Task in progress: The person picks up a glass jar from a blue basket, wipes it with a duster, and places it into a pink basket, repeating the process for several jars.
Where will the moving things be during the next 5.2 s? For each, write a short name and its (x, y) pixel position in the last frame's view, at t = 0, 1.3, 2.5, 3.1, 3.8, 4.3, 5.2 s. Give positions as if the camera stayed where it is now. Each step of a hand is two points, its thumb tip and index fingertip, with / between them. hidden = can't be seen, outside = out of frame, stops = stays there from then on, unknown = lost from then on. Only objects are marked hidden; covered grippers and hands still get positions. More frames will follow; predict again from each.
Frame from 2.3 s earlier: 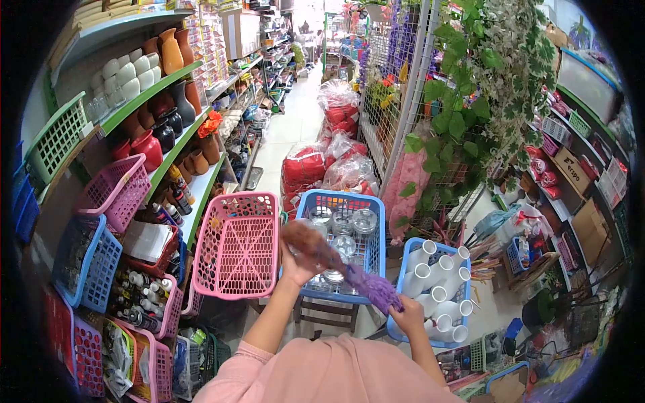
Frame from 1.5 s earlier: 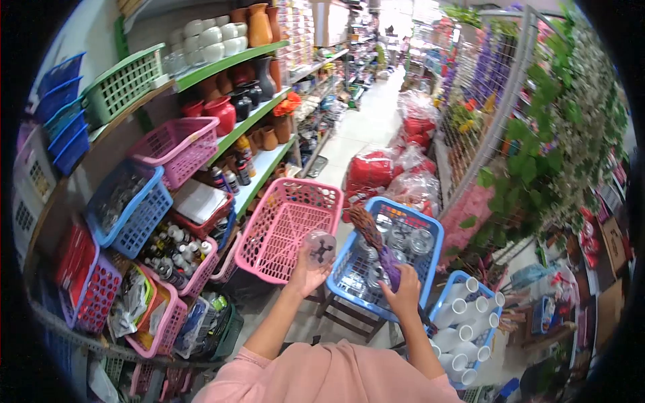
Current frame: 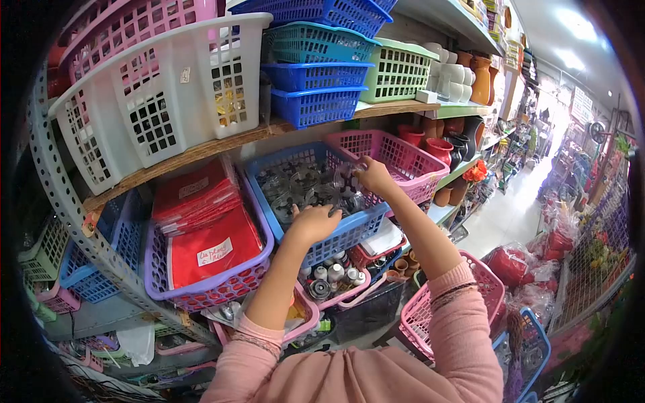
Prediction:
brown and purple duster: (515, 353) (515, 353) (515, 353) (516, 361) (543, 389) (534, 400) (516, 385)
small clear glass jar: (349, 177) (346, 192) hidden hidden hidden hidden hidden
small clear glass jar: hidden hidden hidden hidden (496, 395) (502, 387) (522, 354)
left hand: (340, 212)/(330, 207) (339, 213)/(334, 206) (424, 236)/(430, 228) (505, 369)/(509, 365) (493, 401)/(500, 395) (500, 385)/(509, 387) (525, 355)/(524, 351)
right hand: (352, 172)/(358, 162) (347, 195)/(350, 195) (465, 271)/(465, 263) outside/(517, 401) outside outside outside

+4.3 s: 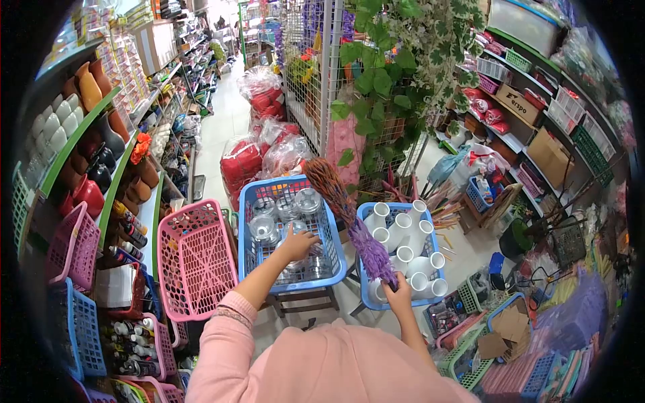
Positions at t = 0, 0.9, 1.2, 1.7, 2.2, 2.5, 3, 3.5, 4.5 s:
brown and purple duster: (354, 225) (305, 246) (300, 256) (297, 256) (309, 242) (312, 242) (313, 233) (297, 246) (297, 193)
small clear glass jar: (311, 250) (259, 232) (252, 242) (251, 245) (262, 239) (265, 243) (262, 238) (233, 231) (286, 254)
left hand: (307, 252)/(318, 242) (259, 232)/(260, 227) (258, 233)/(260, 231) (252, 236)/(258, 231) (266, 245)/(262, 244) (272, 254)/(266, 247) (271, 255)/(267, 247) (224, 239)/(228, 228) (285, 254)/(286, 242)
right hand: (383, 282)/(389, 280) (356, 285)/(362, 281) (360, 284)/(364, 280) (353, 286)/(359, 283) (359, 276)/(364, 272) (367, 273)/(374, 269) (366, 268)/(374, 267) (350, 278)/(354, 275) (329, 248)/(337, 260)

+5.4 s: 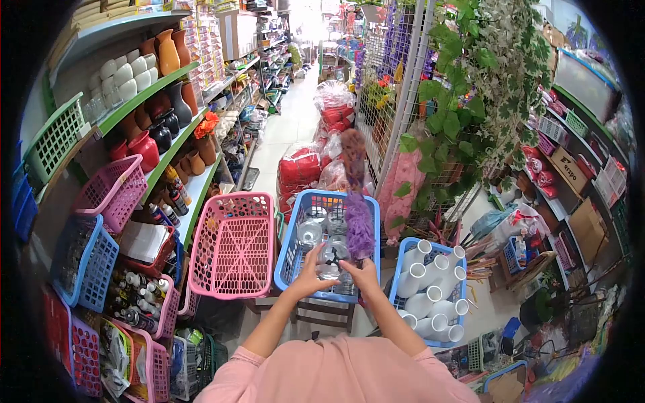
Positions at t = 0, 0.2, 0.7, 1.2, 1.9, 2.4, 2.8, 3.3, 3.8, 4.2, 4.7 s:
brown and purple duster: (356, 198) (340, 198) (336, 261) (335, 276) (339, 229) (325, 237) stops
small clear glass jar: (331, 261) (326, 258) (281, 232) (276, 232) (264, 243) (238, 256) (148, 260) (74, 232) (97, 231) stops
left hand: (338, 284)/(321, 244) (336, 275)/(320, 239) (261, 231)/(289, 226) (264, 235)/(288, 226) (243, 246)/(261, 237) (240, 266)/(229, 249) (164, 274)/(130, 246) (81, 246)/(68, 219) (100, 249)/(98, 225) (98, 248)/(92, 220) (100, 248)/(93, 222)
right hand: (343, 260)/(350, 263) (344, 264)/(348, 268) (382, 302)/(389, 304) (388, 309)/(394, 306) (373, 274)/(379, 272) (347, 256)/(354, 249) (214, 262)/(218, 259) (98, 243)/(93, 233) stops

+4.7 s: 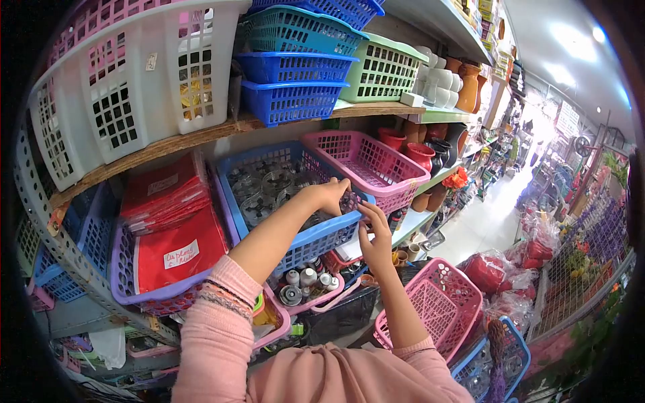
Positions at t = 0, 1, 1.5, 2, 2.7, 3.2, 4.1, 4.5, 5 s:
left hand: (341, 224)/(347, 189) (343, 225)/(348, 192) (330, 224)/(340, 199) (334, 222)/(332, 191) (332, 224)/(338, 188) (334, 227)/(340, 190) (334, 225)/(341, 195) (340, 217)/(343, 184) (495, 369)/(506, 351)
right hand: (362, 225)/(361, 207) (365, 229)/(361, 207) (339, 197)/(341, 187) (346, 189)/(346, 184) (339, 193)/(342, 188) (350, 201)/(348, 197) (369, 194)/(374, 194) (445, 247)/(446, 248) (517, 376)/(514, 377)

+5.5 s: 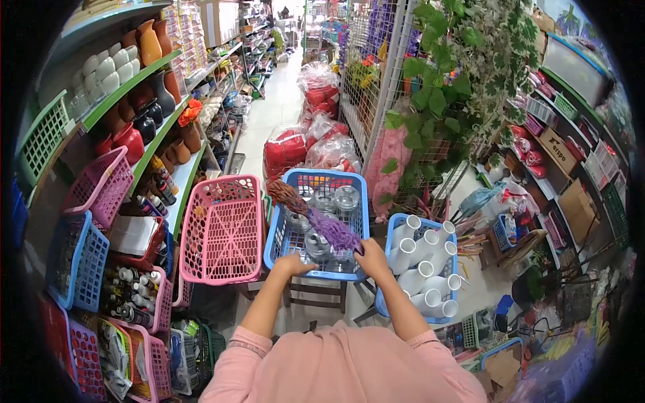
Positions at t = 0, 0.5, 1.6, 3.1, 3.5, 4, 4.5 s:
brown and purple duster: (314, 217) (355, 225) (345, 253) (352, 239) (340, 255) (336, 250) (329, 257)
small clear glass jar: hidden (300, 259) (280, 235) (288, 238) (287, 243) (278, 239) (264, 237)
left hand: (317, 268)/(294, 254) (312, 271)/(292, 248) (272, 228)/(286, 218) (285, 235)/(285, 223) (299, 251)/(287, 228) (257, 238)/(273, 224) (247, 236)/(263, 222)
right hand: (356, 255)/(362, 248) (384, 280)/(389, 269) (393, 285)/(399, 281) (395, 280)/(400, 278) (388, 288)/(392, 283) (379, 291)/(383, 290) (373, 297)/(379, 293)

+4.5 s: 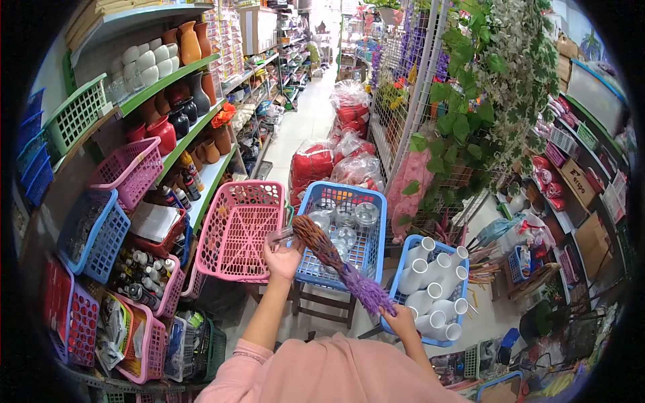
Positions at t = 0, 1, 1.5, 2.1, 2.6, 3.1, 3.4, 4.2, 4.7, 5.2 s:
brown and purple duster: (343, 268) (333, 272) (330, 269) (322, 271) (322, 248) (329, 241) (325, 242) (319, 236) stops
small clear glass jar: (283, 240) (297, 250) (302, 240) (306, 247) (302, 250) (292, 251) (277, 247) (149, 248) (113, 215) (101, 188)
left hand: (267, 237)/(284, 226) (283, 236)/(304, 233) (281, 240)/(312, 236) (286, 241)/(315, 239) (282, 248)/(317, 247) (270, 252)/(306, 250) (256, 250)/(290, 247) (146, 253)/(149, 241) (95, 228)/(87, 216) (112, 226)/(107, 219)
right hand: (379, 311)/(386, 308) (378, 309)/(385, 304) (375, 307)/(383, 303) (373, 303)/(380, 299) (367, 295)/(373, 291) (370, 276)/(375, 269) (354, 269)/(373, 251) (153, 271)/(142, 227) (112, 235)/(112, 196) (96, 205)/(103, 175)

